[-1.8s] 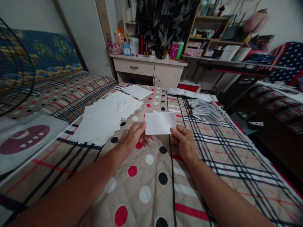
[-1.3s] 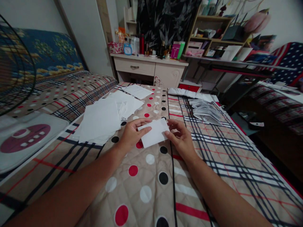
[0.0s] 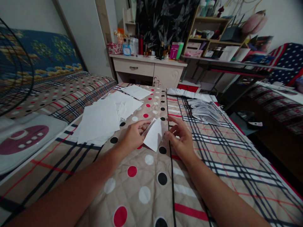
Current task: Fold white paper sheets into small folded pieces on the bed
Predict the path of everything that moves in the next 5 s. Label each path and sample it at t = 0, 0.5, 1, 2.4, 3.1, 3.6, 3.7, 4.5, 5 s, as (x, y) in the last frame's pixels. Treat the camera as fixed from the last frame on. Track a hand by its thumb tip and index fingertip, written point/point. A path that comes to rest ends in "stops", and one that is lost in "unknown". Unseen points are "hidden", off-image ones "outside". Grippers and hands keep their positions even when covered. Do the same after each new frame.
small folded white paper sheet: (153, 135) (156, 137) (154, 133) (152, 143) (156, 145) stops
left hand: (154, 135)/(152, 123) (156, 136)/(156, 125) (152, 131)/(150, 122) (147, 132)/(146, 130) (147, 137)/(152, 138) (151, 139)/(154, 142) (151, 139)/(154, 143) (151, 141)/(154, 144) (153, 142)/(155, 144)
right hand: (167, 132)/(168, 118) (166, 131)/(169, 116) (169, 130)/(168, 128) (168, 142)/(159, 134) stops

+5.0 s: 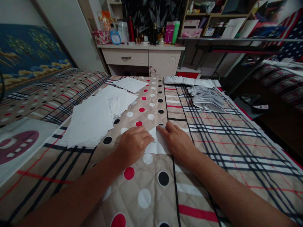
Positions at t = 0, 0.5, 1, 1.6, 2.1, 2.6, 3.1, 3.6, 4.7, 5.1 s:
left hand: (151, 138)/(153, 140) (152, 140)/(153, 142) (151, 137)/(153, 139) (150, 137)/(157, 135) (151, 138)/(159, 133) (149, 139)/(156, 138) (147, 153)/(151, 144) (153, 136)/(158, 134) (153, 138)/(158, 134) (154, 139)/(159, 136)

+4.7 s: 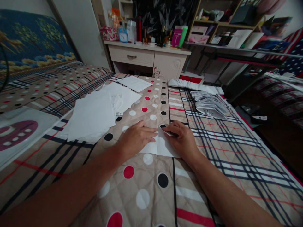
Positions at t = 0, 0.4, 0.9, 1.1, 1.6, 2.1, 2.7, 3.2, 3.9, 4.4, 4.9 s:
left hand: (154, 139)/(160, 135) (155, 140)/(160, 138) (155, 142)/(158, 139) (154, 145)/(158, 139) (155, 144)/(158, 143) (155, 144)/(158, 139) (155, 143)/(158, 137) (155, 143)/(159, 136) (154, 143)/(160, 136) (155, 143)/(161, 140) (153, 142)/(160, 143)
right hand: (170, 134)/(161, 129) (168, 140)/(159, 137) (164, 141)/(158, 142) (165, 142)/(160, 144) (165, 143)/(162, 144) (171, 139)/(163, 134) (166, 141)/(158, 141) (166, 142)/(158, 142) (168, 142)/(158, 142) (168, 143)/(158, 143) (165, 134)/(165, 135)

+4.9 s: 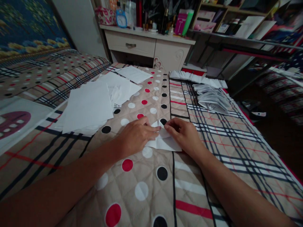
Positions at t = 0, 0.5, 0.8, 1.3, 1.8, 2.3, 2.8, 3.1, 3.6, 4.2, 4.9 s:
small folded white paper sheet: (162, 139) (163, 139) (163, 139) (163, 139) (163, 138) (159, 137) (157, 135) (157, 136) (156, 135) (156, 136) (154, 137)
left hand: (152, 135)/(160, 137) (153, 136)/(160, 138) (152, 136)/(160, 137) (151, 136)/(159, 138) (153, 136)/(161, 136) (153, 136)/(159, 117) (155, 133)/(155, 121) (155, 133)/(156, 125) (156, 131)/(153, 121) (154, 127)/(154, 125) (155, 127)/(155, 130)
right hand: (166, 127)/(165, 129) (159, 121)/(166, 125) (161, 124)/(167, 125) (166, 135)/(169, 131) (173, 141)/(174, 135) (163, 136)/(168, 134) (161, 138)/(165, 124) (162, 136)/(162, 135) (159, 131)/(162, 122) (161, 128)/(160, 127) (166, 130)/(156, 132)

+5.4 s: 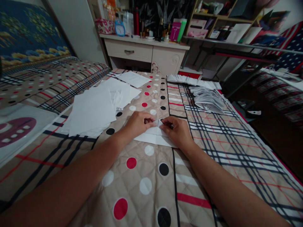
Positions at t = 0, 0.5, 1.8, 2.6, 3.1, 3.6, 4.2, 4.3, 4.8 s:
left hand: (155, 125)/(155, 123) (152, 124)/(154, 125) (155, 129)/(153, 123) (154, 137)/(155, 129) (155, 137)/(155, 128) (151, 124)/(148, 128) (149, 124)/(143, 131) (149, 124)/(143, 131) (153, 132)/(149, 124)
right hand: (163, 126)/(161, 124) (163, 126)/(160, 128) (160, 127)/(160, 125) (159, 132)/(160, 124) (159, 134)/(162, 130) (158, 134)/(158, 122) (158, 134)/(157, 121) (158, 134)/(157, 120) (158, 134)/(161, 118)

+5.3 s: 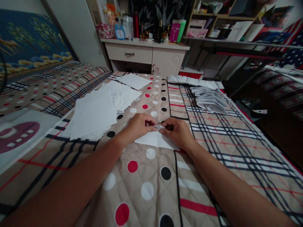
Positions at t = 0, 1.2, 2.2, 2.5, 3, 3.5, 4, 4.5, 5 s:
left hand: (157, 129)/(156, 127) (150, 129)/(156, 135) (156, 133)/(154, 127) (158, 131)/(153, 130) (154, 129)/(156, 129) (161, 131)/(157, 132) (157, 129)/(152, 131) (153, 126)/(151, 129) (153, 127)/(156, 129)
right hand: (160, 131)/(161, 129) (165, 135)/(158, 138) (159, 134)/(163, 130) (159, 132)/(164, 134) (163, 130)/(158, 133) (161, 130)/(161, 131) (163, 127)/(163, 133) (163, 129)/(161, 129) (163, 127)/(164, 133)

